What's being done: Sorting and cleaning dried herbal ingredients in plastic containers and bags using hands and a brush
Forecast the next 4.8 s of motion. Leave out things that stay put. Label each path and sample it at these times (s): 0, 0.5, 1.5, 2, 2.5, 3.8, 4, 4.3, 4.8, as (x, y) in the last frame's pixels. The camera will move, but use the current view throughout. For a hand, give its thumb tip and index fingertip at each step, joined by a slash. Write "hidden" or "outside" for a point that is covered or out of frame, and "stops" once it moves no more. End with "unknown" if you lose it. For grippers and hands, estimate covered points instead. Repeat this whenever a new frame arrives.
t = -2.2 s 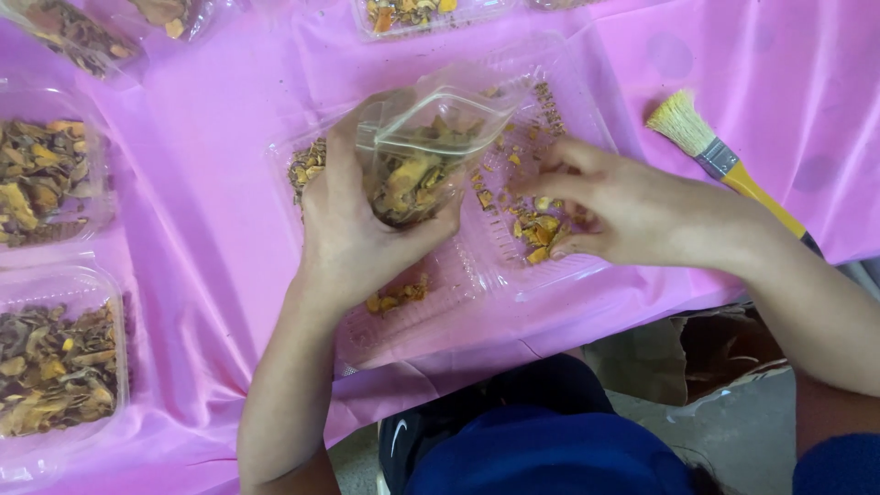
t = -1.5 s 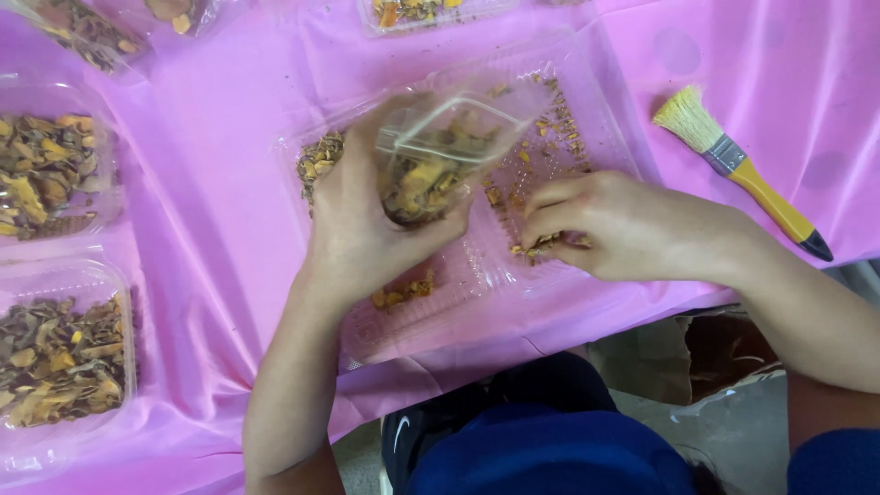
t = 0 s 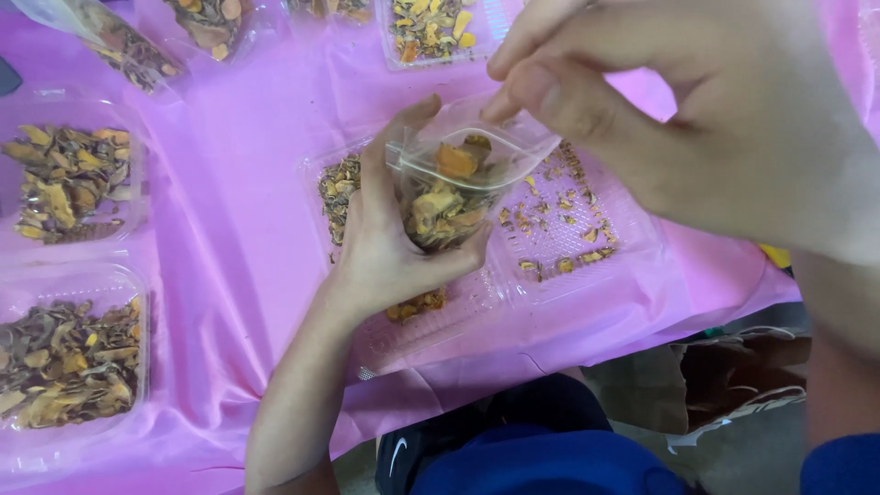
small zip bag of dried herbs: (454, 179) (450, 211) (453, 236) (457, 254) (453, 254) (454, 238) (458, 239) (448, 246) (448, 260)
left hand: (486, 230)/(415, 112) (493, 237)/(435, 137) (458, 193)/(461, 195) (465, 216)/(460, 223) (458, 217)/(457, 221) (449, 202)/(450, 207) (479, 215)/(481, 205) (460, 212)/(458, 214) (440, 210)/(463, 209)
right hand: (514, 104)/(488, 139) (527, 165)/(467, 154) (486, 199)/(487, 190) (525, 203)/(507, 227) (495, 220)/(502, 220) (506, 216)/(507, 211) (516, 213)/(515, 215) (500, 214)/(505, 225) (478, 231)/(500, 244)

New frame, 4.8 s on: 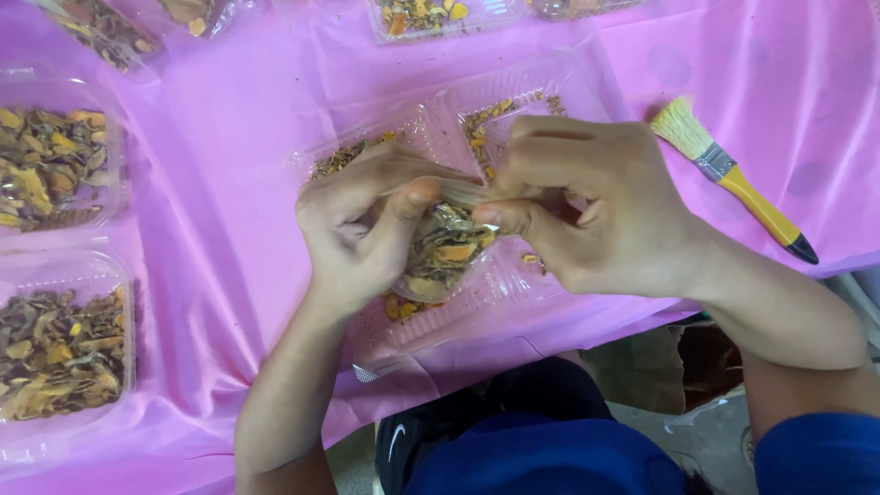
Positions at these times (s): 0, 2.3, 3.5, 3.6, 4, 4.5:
small zip bag of dried herbs: (443, 241) (231, 143) stops
large zip bag of dried herbs: (99, 28) hidden (284, 36) (282, 31) (244, 23) (234, 1)
left hand: (432, 184)/(457, 184) (417, 165)/(395, 186) (425, 158)/(404, 139) (425, 157)/(405, 139) (424, 157)/(406, 138) (420, 151)/(404, 134)

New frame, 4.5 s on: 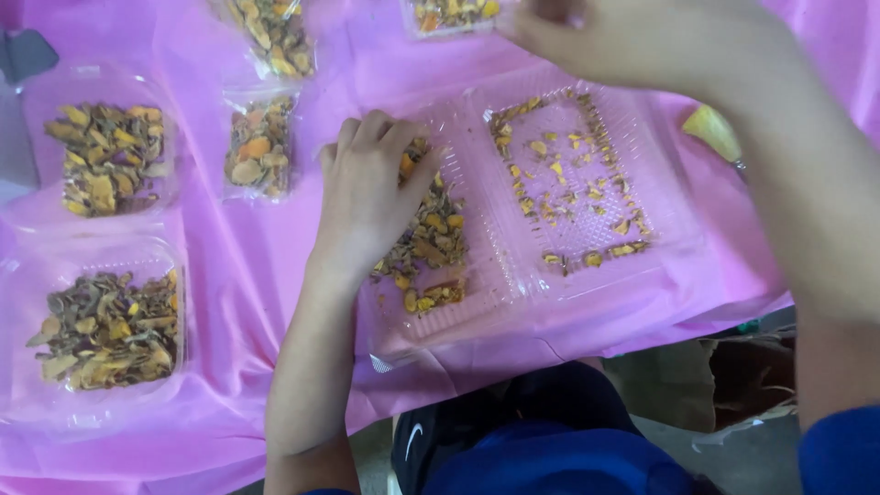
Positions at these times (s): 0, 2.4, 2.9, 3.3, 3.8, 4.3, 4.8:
yellow-handled paintbrush: hidden hidden (680, 93) (633, 139) (644, 114) (635, 94) (594, 111)
left hand: (438, 152)/(423, 134) (432, 156)/(442, 126) (443, 174)/(444, 141) (452, 169)/(465, 131) (452, 172)/(463, 162) (447, 172)/(449, 154) (452, 182)/(450, 166)

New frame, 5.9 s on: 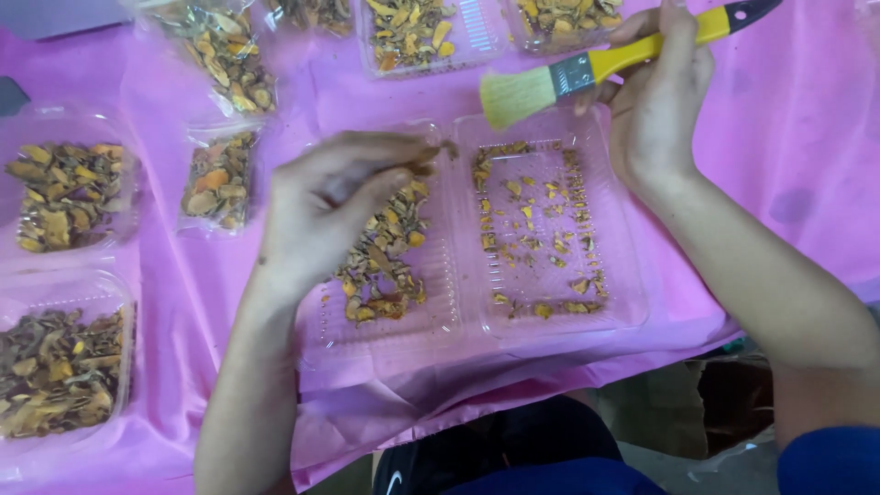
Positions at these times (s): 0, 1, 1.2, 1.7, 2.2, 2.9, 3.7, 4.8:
yellow-handled paintbrush: (612, 62) (609, 60) (607, 68) (596, 77) (601, 75) (590, 85) (538, 120) (527, 141)
thin brown herb sliver: (447, 148) (456, 182) hidden hidden hidden hidden hidden hidden
left hand: (408, 183)/(419, 157) (298, 134)/(316, 140) (425, 210)/(462, 193) (432, 215)/(447, 214) (413, 210)/(432, 193) (369, 192)/(379, 179) (388, 193)/(389, 187) (391, 197)/(392, 177)
right hand: (672, 6)/(619, 42) (657, 3)/(614, 42) (660, 2)/(609, 50) (641, 15)/(603, 56) (650, 5)/(602, 56) (633, 14)/(589, 65) (563, 74)/(535, 100) (558, 108)/(530, 117)

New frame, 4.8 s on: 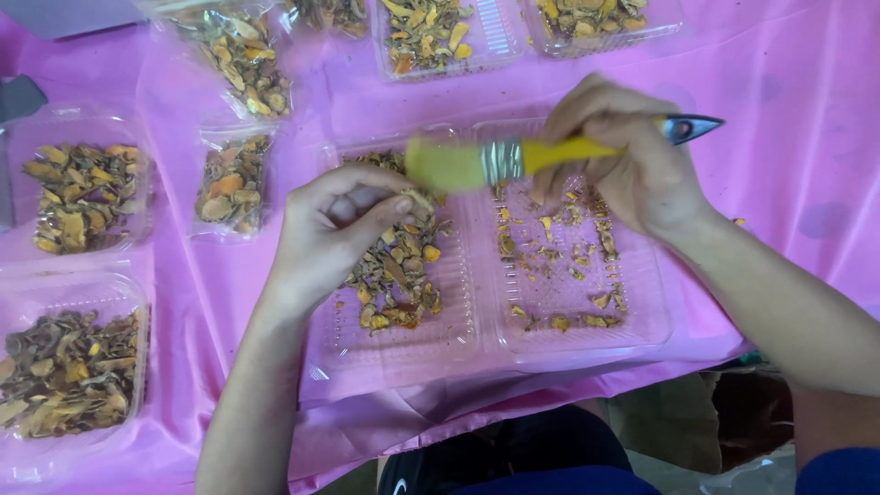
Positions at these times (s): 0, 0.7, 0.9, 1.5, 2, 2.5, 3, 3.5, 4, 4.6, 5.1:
yellow-handled paintbrush: (553, 155) (612, 95) (602, 105) (600, 105) (588, 124) (583, 137) (587, 135) (573, 138) (570, 158) (568, 198) (659, 68)
round pale herb slice: (418, 201) (481, 218) (499, 223) (556, 238) stops
long pale yellow herb slice: hidden hidden hidden hidden hidden (424, 177) (419, 180) (410, 172) (414, 173) (398, 170) (436, 177)
left hand: (407, 208)/(409, 187) (429, 215)/(439, 218) (504, 226)/(538, 227) (400, 217)/(393, 190) (400, 209)/(403, 203) (404, 181)/(414, 164) (414, 190)/(424, 163) (411, 191)/(420, 157) (412, 190)/(420, 160) (399, 184)/(408, 158) (438, 187)/(451, 165)
right hand: (587, 122)/(558, 131) (643, 76)/(608, 84) (634, 83)/(601, 92) (626, 76)/(595, 95) (615, 93)/(578, 114) (617, 105)/(581, 121) (619, 107)/(581, 122) (605, 117)/(566, 135) (608, 117)/(568, 133) (604, 176)/(561, 188) (710, 54)/(661, 52)

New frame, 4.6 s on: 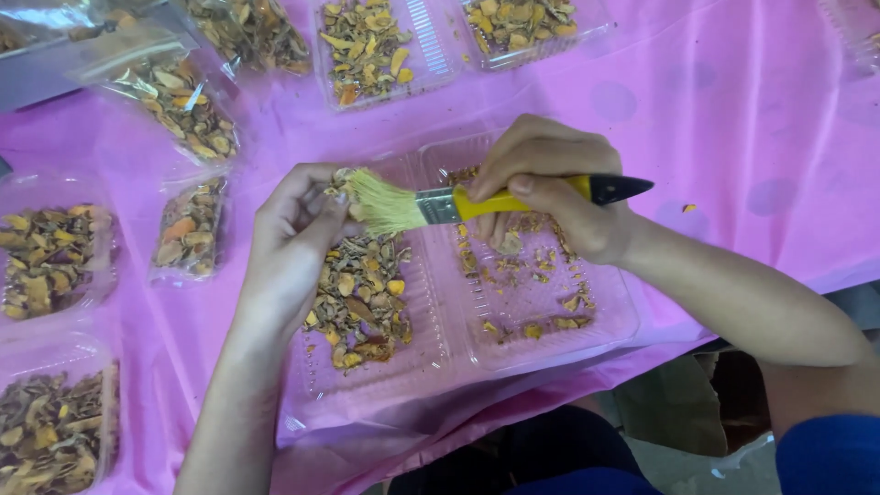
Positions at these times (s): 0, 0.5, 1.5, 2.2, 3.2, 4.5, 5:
yellow-handled paintbrush: (488, 199) (567, 65) (556, 72) (546, 102) (512, 134) (554, 92) (547, 107)
long pale yellow herb slice: (346, 193) (380, 196) (513, 248) stops
flat tan herb slice: hidden hidden (309, 267) (323, 236) (379, 183) (478, 232) (487, 216)
left hand: (345, 206)/(350, 180) (379, 204)/(388, 181) (316, 283)/(314, 243) (328, 244)/(333, 230) (372, 188)/(371, 168) (436, 204)/(451, 213) (367, 224)/(364, 204)
right hand: (517, 173)/(482, 190) (609, 45)/(566, 50) (590, 45)/(557, 57) (578, 66)/(540, 90) (544, 124)/(509, 145) (600, 51)/(552, 76) (585, 64)/(538, 94)

